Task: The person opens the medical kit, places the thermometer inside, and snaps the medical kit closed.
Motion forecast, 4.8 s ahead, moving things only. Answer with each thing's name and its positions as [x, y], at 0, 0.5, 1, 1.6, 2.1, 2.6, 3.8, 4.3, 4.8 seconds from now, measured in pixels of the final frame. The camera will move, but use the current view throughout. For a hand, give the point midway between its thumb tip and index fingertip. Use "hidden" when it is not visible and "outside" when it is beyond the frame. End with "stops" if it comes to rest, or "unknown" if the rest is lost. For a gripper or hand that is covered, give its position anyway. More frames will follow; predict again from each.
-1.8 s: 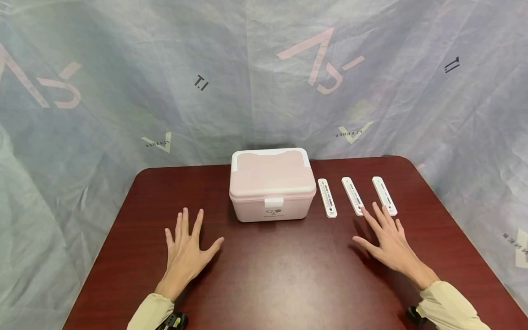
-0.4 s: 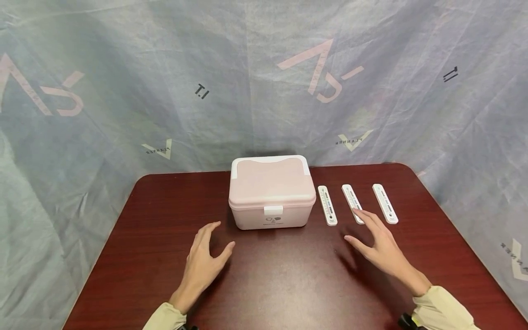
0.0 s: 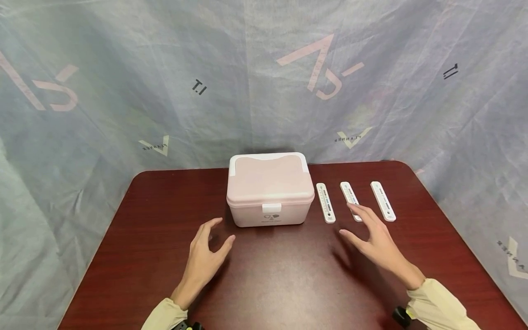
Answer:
left hand: [229, 228] [236, 226] [243, 225] [250, 224] [255, 221] [262, 219] [266, 209] stops
right hand: [345, 219] [341, 214] [335, 209] [326, 203] [320, 197] [314, 194] [303, 194] stops

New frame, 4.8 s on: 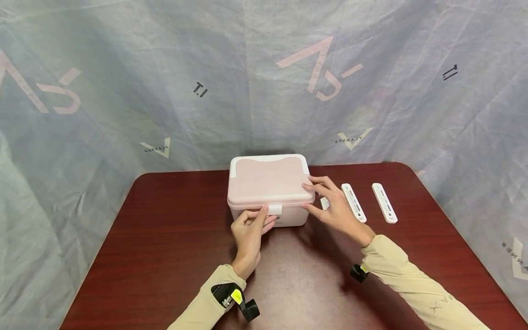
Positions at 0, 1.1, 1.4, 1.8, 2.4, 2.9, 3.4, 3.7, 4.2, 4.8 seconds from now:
left hand: [267, 210] [267, 211] [265, 211] [266, 209] [267, 210] [267, 213] [268, 216] [267, 219] stops

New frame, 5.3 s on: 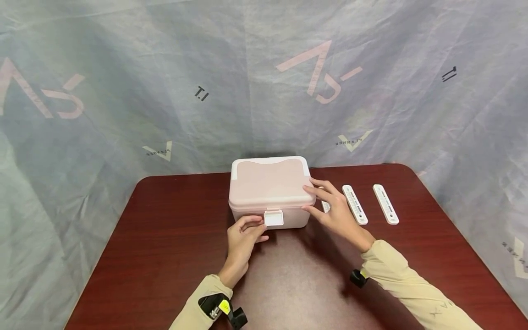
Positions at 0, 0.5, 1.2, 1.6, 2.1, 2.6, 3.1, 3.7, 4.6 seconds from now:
left hand: [265, 223] [246, 217] [231, 201] [235, 201] [237, 202] [237, 199] [235, 196] [235, 192] [234, 185]
right hand: [305, 199] [312, 197] [311, 193] [310, 196] [310, 196] [310, 192] [311, 189] [312, 186] [313, 180]

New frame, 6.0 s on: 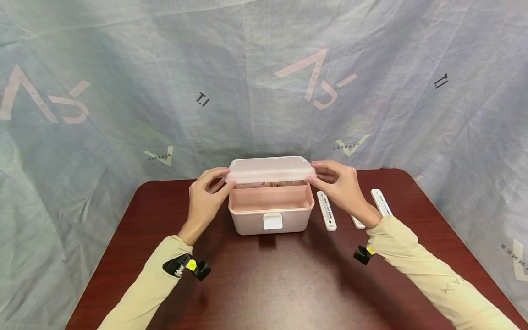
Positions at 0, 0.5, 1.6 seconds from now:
left hand: [232, 177] [232, 172] [231, 159]
right hand: [311, 172] [311, 168] [311, 154]

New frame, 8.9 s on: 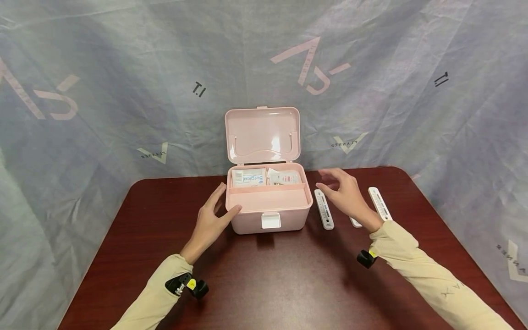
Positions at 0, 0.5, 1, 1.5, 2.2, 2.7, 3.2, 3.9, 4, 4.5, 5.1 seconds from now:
right hand: [320, 178] [322, 186] [325, 192] [329, 199] [329, 209] [330, 213] [329, 217] [327, 221] [327, 220] [329, 220] [332, 219]

